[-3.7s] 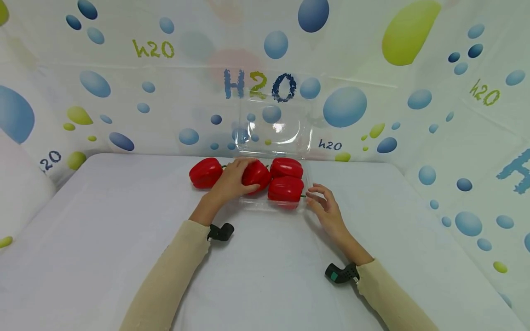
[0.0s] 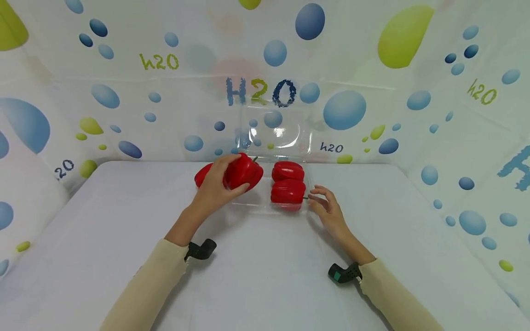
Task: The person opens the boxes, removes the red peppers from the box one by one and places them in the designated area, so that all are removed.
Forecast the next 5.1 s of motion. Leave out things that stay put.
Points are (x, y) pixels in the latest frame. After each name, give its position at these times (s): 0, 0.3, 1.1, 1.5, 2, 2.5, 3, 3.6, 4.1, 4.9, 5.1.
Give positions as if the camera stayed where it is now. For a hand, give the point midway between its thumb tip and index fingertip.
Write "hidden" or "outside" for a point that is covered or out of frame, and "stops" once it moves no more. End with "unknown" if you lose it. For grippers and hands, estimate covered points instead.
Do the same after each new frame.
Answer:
red bell pepper: (243, 174) (239, 174) (229, 176) (227, 177) (221, 176) (217, 181) (215, 183) (212, 185) (211, 186) (209, 190) (209, 192)
left hand: (234, 174) (230, 174) (221, 176) (219, 178) (213, 178) (209, 181) (206, 182) (203, 183) (202, 184) (201, 188) (201, 190)

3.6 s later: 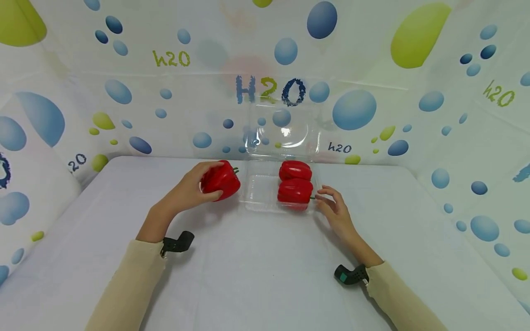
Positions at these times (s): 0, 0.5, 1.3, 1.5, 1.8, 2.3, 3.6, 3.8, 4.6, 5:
red bell pepper: (220, 182) (219, 183) (217, 187) (217, 189) (218, 190) (217, 192) (220, 197) stops

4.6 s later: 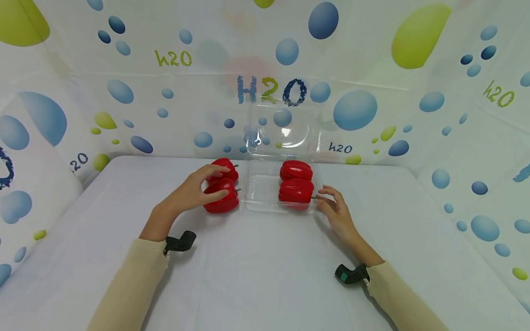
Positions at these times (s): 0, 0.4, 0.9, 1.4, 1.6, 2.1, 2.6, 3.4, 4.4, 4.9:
left hand: (217, 183) (220, 183) (224, 185) (228, 187) (229, 188) (234, 190) (239, 191) (245, 195) (264, 191) (273, 187)

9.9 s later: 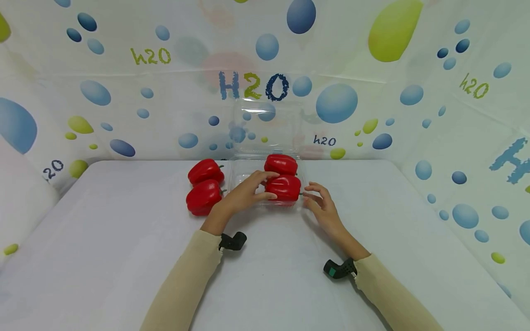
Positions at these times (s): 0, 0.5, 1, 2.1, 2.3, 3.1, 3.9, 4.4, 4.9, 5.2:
red bell pepper: (283, 189) (283, 186) (283, 184) (284, 182) (284, 183) (282, 183) (283, 191) (285, 194) (286, 199) (288, 207)
left hand: (266, 188) (266, 185) (265, 182) (265, 181) (265, 181) (262, 183) (263, 189) (265, 191) (265, 195) (267, 200)

